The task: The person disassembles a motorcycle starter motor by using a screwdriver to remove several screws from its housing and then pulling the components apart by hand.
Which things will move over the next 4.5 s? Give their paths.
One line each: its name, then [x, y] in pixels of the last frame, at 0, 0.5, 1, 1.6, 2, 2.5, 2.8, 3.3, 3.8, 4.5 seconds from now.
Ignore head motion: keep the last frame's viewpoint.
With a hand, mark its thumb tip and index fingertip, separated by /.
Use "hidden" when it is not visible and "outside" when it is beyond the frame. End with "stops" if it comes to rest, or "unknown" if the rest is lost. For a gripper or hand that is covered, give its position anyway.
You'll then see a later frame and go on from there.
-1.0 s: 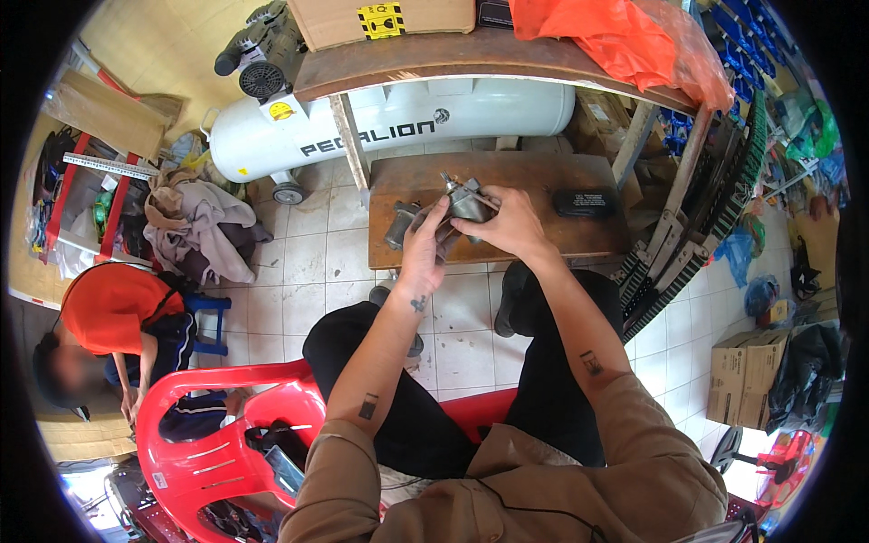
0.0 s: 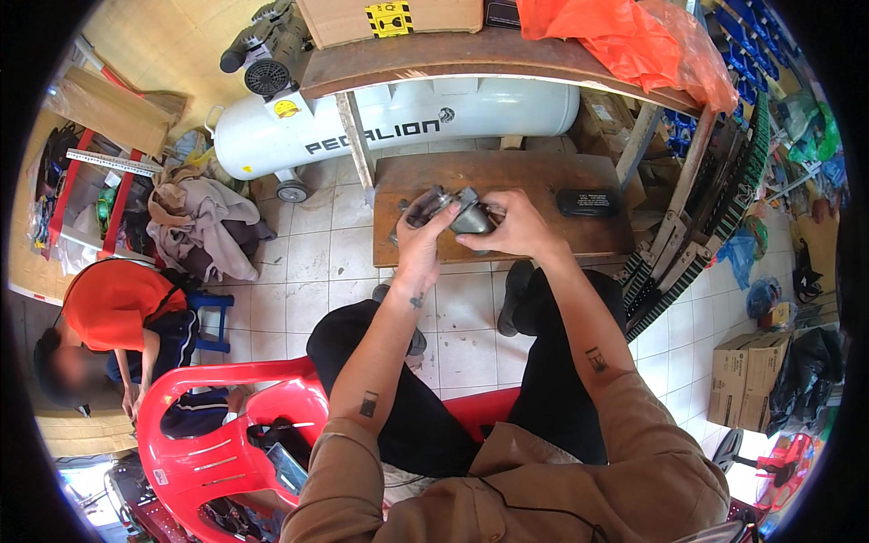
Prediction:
grey metal starter motor: [470, 214] [469, 215] [474, 216] [474, 215] [486, 210] [492, 218] [493, 219] [494, 215] [541, 186] [538, 196]
dark grey starter motor: [401, 225] [401, 225] [401, 225] [401, 225] [401, 225] [416, 218] stops
blue-handled screwdriver: hidden hidden [505, 208] [508, 206] [519, 216] [523, 223] [522, 224] [516, 213] [549, 178] [547, 184]
left hand: [454, 206]/[440, 191] [450, 206]/[440, 194] [461, 213]/[458, 198] [466, 220]/[463, 197] [404, 195]/[393, 192] [422, 231]/[397, 204] stops
right hand: [464, 243]/[475, 216] [461, 244]/[474, 220] [467, 243]/[480, 222] [470, 243]/[483, 227] [486, 230]/[503, 218] [495, 238]/[511, 222] [498, 241]/[511, 223] [497, 235]/[513, 214] [535, 198]/[554, 193] [531, 204]/[550, 202]

